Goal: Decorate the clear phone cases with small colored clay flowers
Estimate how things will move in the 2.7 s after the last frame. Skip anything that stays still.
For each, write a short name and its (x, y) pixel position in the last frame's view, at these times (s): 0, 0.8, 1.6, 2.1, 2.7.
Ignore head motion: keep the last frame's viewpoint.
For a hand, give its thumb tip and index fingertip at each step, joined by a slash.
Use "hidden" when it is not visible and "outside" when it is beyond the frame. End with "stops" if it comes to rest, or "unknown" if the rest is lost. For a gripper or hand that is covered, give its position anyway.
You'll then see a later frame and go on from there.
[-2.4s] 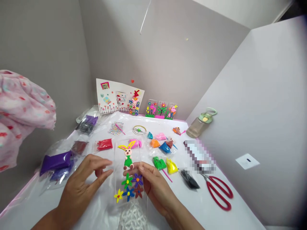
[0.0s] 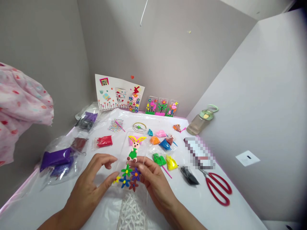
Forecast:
clear phone case with clay bunny and flowers: (131, 164) (125, 164) (115, 166) (111, 164) (117, 173)
small purple clay ball: hidden hidden (140, 165) (132, 183) (137, 173)
left hand: (117, 170)/(116, 162) (114, 162)/(114, 163) (111, 162)/(110, 147) (107, 162)/(107, 148) (119, 172)/(120, 162)
right hand: (138, 164)/(132, 161) (133, 170)/(135, 153) (143, 169)/(137, 164) (136, 189)/(126, 186) (135, 177)/(133, 166)

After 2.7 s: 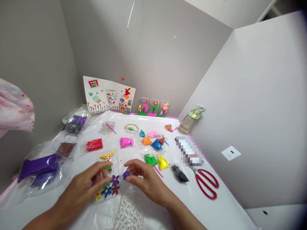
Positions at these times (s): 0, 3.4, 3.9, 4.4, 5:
right hand: (125, 179)/(123, 168) (180, 142)/(176, 140) (202, 150)/(195, 148) (176, 150)/(170, 154) (171, 151)/(165, 155)

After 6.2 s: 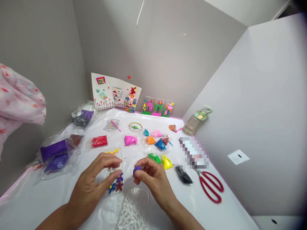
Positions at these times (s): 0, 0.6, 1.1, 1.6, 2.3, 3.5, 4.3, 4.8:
small purple clay ball: (137, 170) (110, 160) (94, 165) (91, 162) hidden hidden hidden (90, 160)
bag of blue clay: (160, 145) (160, 145) (160, 145) (160, 145) (160, 145) (163, 141) (135, 164) (159, 145)
bag of yellow clay: (166, 162) (166, 162) (166, 162) (166, 162) (149, 160) (166, 159) stops
bag of green clay: (154, 158) (161, 164) (152, 159) stops
left hand: (119, 171)/(120, 166) (114, 163)/(116, 158) (105, 149)/(107, 152) (101, 148)/(102, 149) (106, 153)/(106, 153) (107, 154)/(110, 155) unknown
right hand: (133, 171)/(135, 170) (150, 155)/(148, 160) (154, 161)/(151, 149) (174, 147)/(168, 146) (150, 164)/(150, 145) (162, 147)/(162, 136) (133, 174)/(137, 158) (156, 149)/(154, 138)

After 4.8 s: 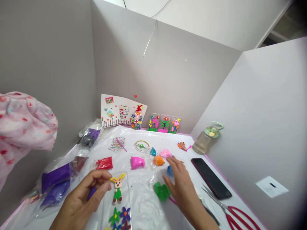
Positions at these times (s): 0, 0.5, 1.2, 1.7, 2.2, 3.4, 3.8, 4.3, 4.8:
small purple clay ball: (92, 192) (91, 191) (110, 209) (114, 223) outside hidden (110, 214) (114, 228) outside
bag of bright pink clay: (138, 163) (135, 158) (144, 205) (125, 187) (140, 224) outside (147, 208) (138, 223) outside
left hand: (106, 184)/(105, 178) (109, 179)/(110, 177) (130, 199)/(127, 208) (109, 190)/(107, 187) outside (112, 188)/(112, 199) (129, 203)/(128, 209) outside (140, 229)/outside
right hand: (166, 174)/(163, 160) (140, 166)/(132, 152) (141, 217)/(139, 193) (145, 207)/(147, 184) outside outside (151, 218)/(146, 202) outside outside

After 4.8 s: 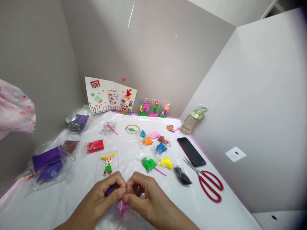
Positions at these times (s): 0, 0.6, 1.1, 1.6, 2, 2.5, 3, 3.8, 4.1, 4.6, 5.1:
small purple clay ball: (110, 190) (110, 197) (109, 201) (109, 200) (105, 192) (106, 197) (101, 185) (108, 188) hidden hidden hidden
bag of bright pink clay: (122, 203) (127, 204) (126, 191) (127, 200) (128, 186) (125, 183) (124, 183) (129, 185) (129, 187) (131, 178) (131, 184)
left hand: (126, 188)/(119, 200) (126, 193)/(123, 206) (126, 196)/(120, 207) (126, 194)/(121, 206) (120, 185)/(116, 195) (117, 188)/(114, 199) (115, 176)/(108, 181) (120, 184)/(129, 177) (117, 184)/(122, 188) (115, 179)/(122, 174) (118, 182)/(123, 181)
right hand: (121, 201)/(128, 199) (125, 189)/(129, 192) (124, 191)/(129, 196) (123, 193)/(130, 197) (131, 184)/(136, 192) (129, 195)/(134, 199) (117, 207)/(126, 173) (128, 188)/(126, 184) (126, 191)/(125, 185) (129, 183)/(130, 176) (122, 192)/(130, 182)

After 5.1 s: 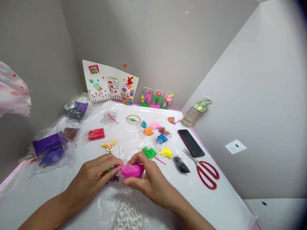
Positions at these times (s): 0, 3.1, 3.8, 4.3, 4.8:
bag of bright pink clay: (132, 171) (153, 152) stops
small pink clay piece: hidden hidden (122, 172) (126, 170) (128, 169)
left hand: (120, 168)/(124, 167) (113, 156)/(119, 158) (125, 173)/(114, 187) (124, 169)/(120, 175) (124, 166)/(123, 168)
right hand: (123, 177)/(131, 168) (130, 171)/(131, 165) (112, 189)/(117, 172) (127, 171)/(121, 169) (125, 173)/(122, 171)

